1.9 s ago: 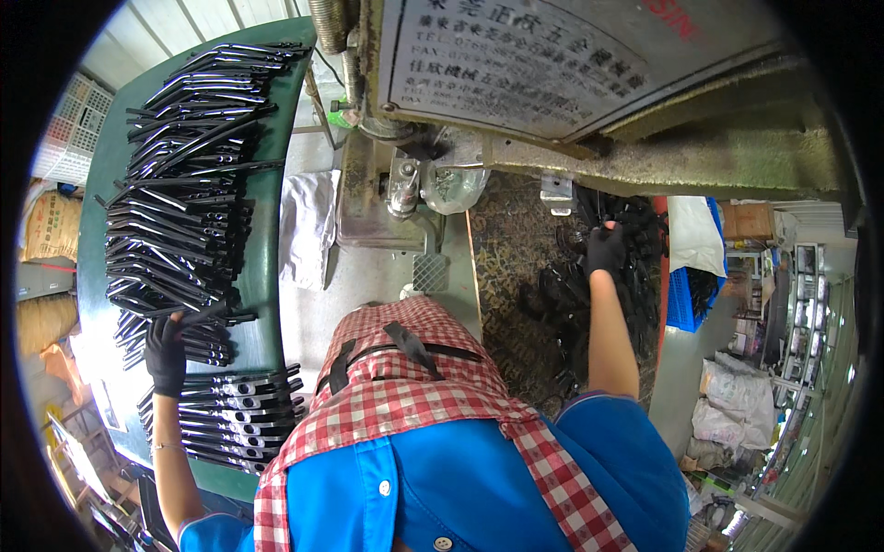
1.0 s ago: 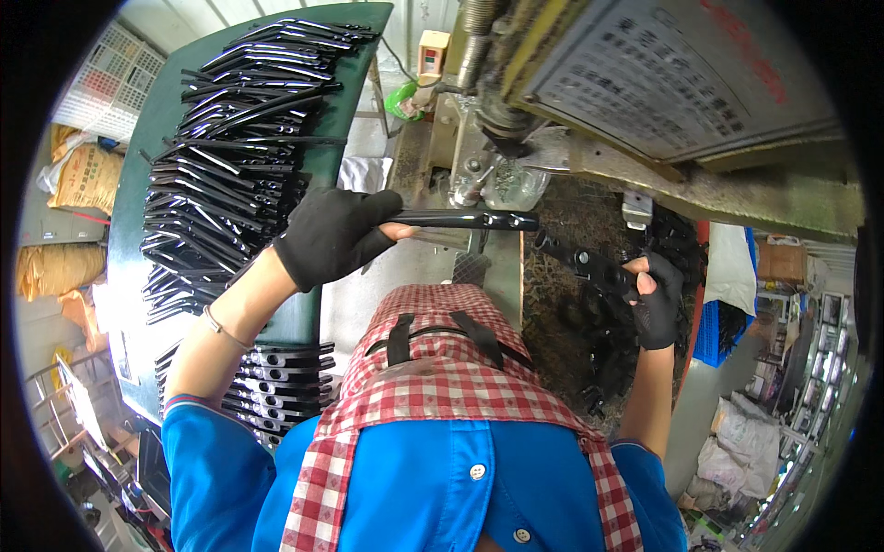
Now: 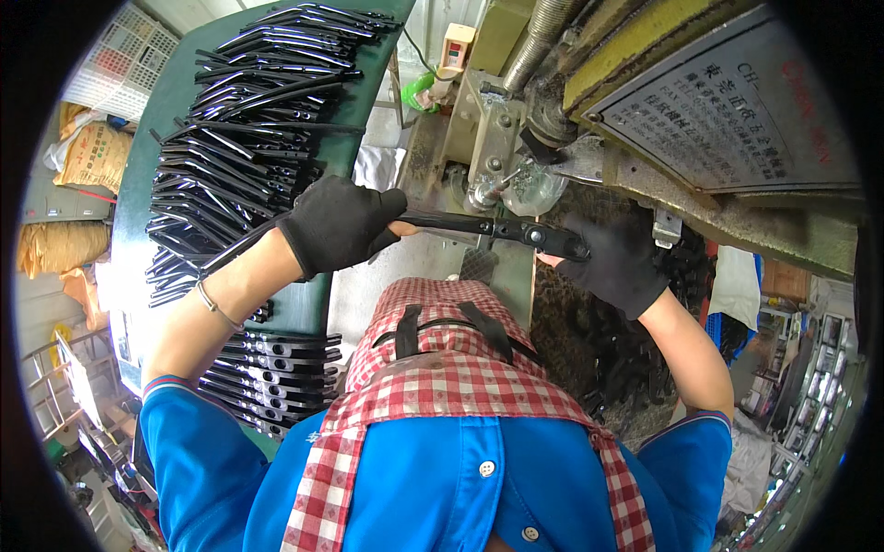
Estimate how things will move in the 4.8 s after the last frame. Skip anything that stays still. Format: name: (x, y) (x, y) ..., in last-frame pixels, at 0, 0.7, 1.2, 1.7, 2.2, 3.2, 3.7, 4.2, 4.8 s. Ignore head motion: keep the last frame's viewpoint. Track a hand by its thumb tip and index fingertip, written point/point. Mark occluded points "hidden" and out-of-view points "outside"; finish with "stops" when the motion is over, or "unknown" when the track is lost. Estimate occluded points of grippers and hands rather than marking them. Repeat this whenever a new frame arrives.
bent black metal arm: (352, 214) (357, 148) (365, 130) (366, 132) (271, 214) (215, 345) hidden hidden hidden
black hinge bracket: (555, 241) (553, 191) (544, 194) (559, 195) (458, 204) (292, 339) hidden hidden hidden
left hand: (404, 230)/(380, 218) (422, 171)/(404, 154) (439, 160)/(442, 146) (447, 174)/(448, 143) (376, 221)/(378, 208) (238, 310)/(231, 297) (235, 296)/(233, 290) (235, 292)/(232, 286) (262, 234)/(268, 209)
right hand: (545, 260)/(564, 233) (542, 218)/(543, 196) (549, 213)/(565, 194) (523, 205)/(528, 192) (529, 183)/(541, 179) (536, 180)/(540, 177) (549, 173)/(549, 174) (524, 168)/(514, 166) (641, 286)/(649, 279)

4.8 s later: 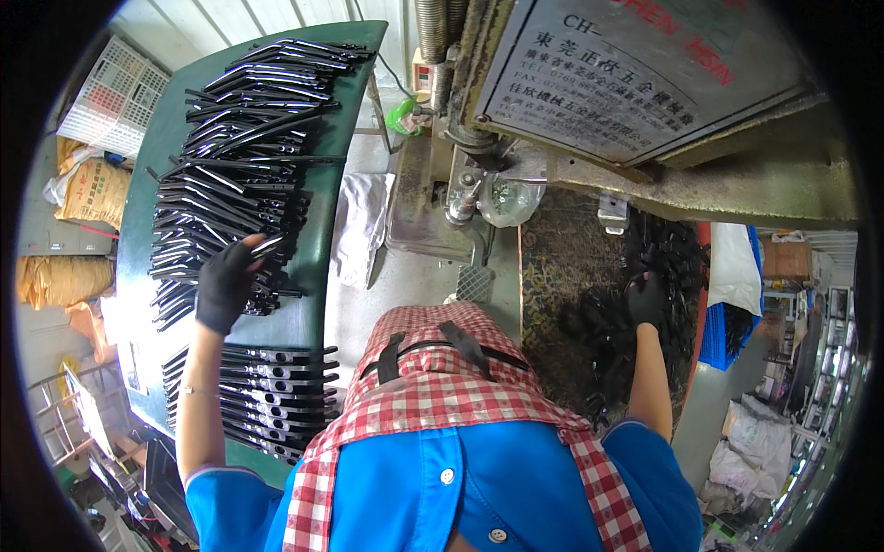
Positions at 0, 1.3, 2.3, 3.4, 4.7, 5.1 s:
bent black metal arm: (228, 269) (339, 214) (350, 166) (342, 166) (207, 341) hidden
black hinge bracket: (639, 284) (532, 224) (523, 192) (524, 198) hidden hidden
left hand: (256, 262)/(259, 238) (431, 227)/(418, 212) (440, 188)/(443, 169) (418, 190)/(411, 173) (230, 320)/(225, 304) (220, 306)/(218, 286)
right hand: (633, 283)/(640, 275) (553, 206)/(536, 219) (545, 187)/(534, 200) (507, 206)/(508, 206) (510, 174)/(510, 178) (536, 208)/(538, 200)

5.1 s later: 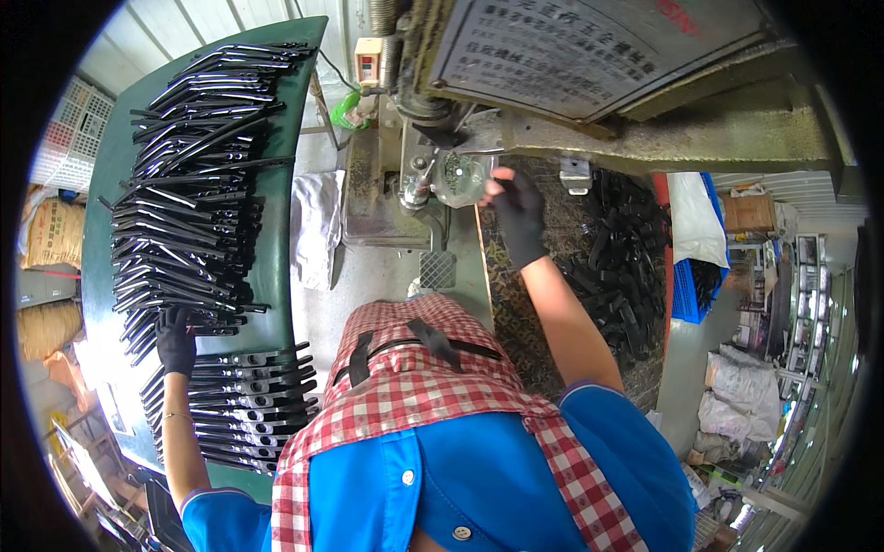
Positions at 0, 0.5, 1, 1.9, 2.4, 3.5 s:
bent black metal arm: hidden (154, 313) (232, 267) (270, 224) (291, 170) (289, 171)
black hinge bracket: hidden hidden (595, 215) (465, 226) (473, 168) (475, 181)
left hand: (189, 331)/(183, 310) (163, 312)/(167, 295) (278, 258)/(275, 235) (353, 240)/(320, 230) (377, 181)/(355, 169) (348, 185)/(351, 165)
right hand: (490, 184)/(491, 176) (597, 233)/(612, 229) (596, 203)/(596, 187) (461, 222)/(481, 229) (487, 171)/(483, 149) (573, 219)/(575, 221)

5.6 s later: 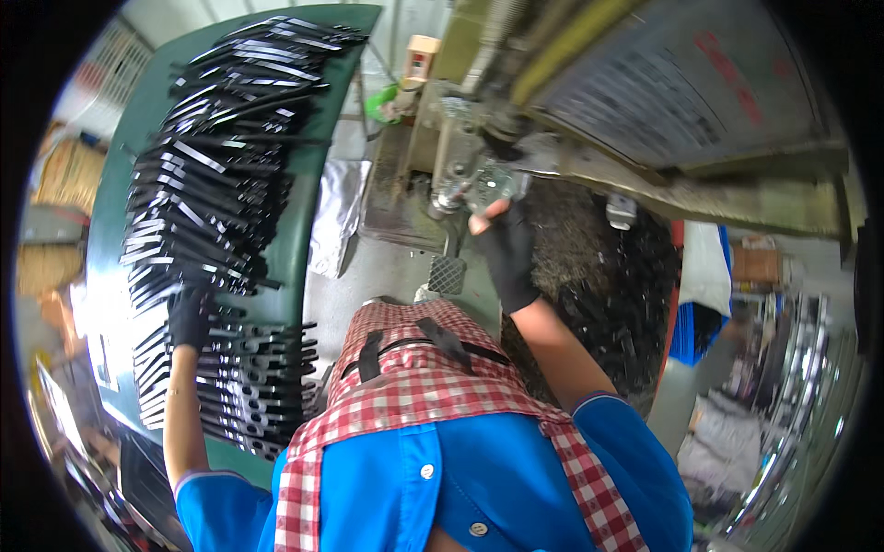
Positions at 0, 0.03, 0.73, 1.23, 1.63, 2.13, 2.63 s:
bent black metal arm: hidden hidden (239, 232) (315, 227) (321, 201) (339, 169) (350, 148)
black hinge bracket: hidden hidden (616, 266) (520, 266) (517, 236) (529, 188) (526, 185)
left hand: (205, 308)/(206, 285) (201, 307)/(202, 287) (260, 235)/(270, 208) (400, 253)/(379, 235) (406, 231)/(383, 212) (427, 189)/(410, 172) (433, 181)/(416, 164)
right hand: (488, 214)/(497, 213) (493, 230)/(502, 228) (599, 281)/(605, 270) (522, 258)/(533, 255) (518, 230)/(527, 231) (536, 190)/(535, 164) (554, 179)/(545, 147)

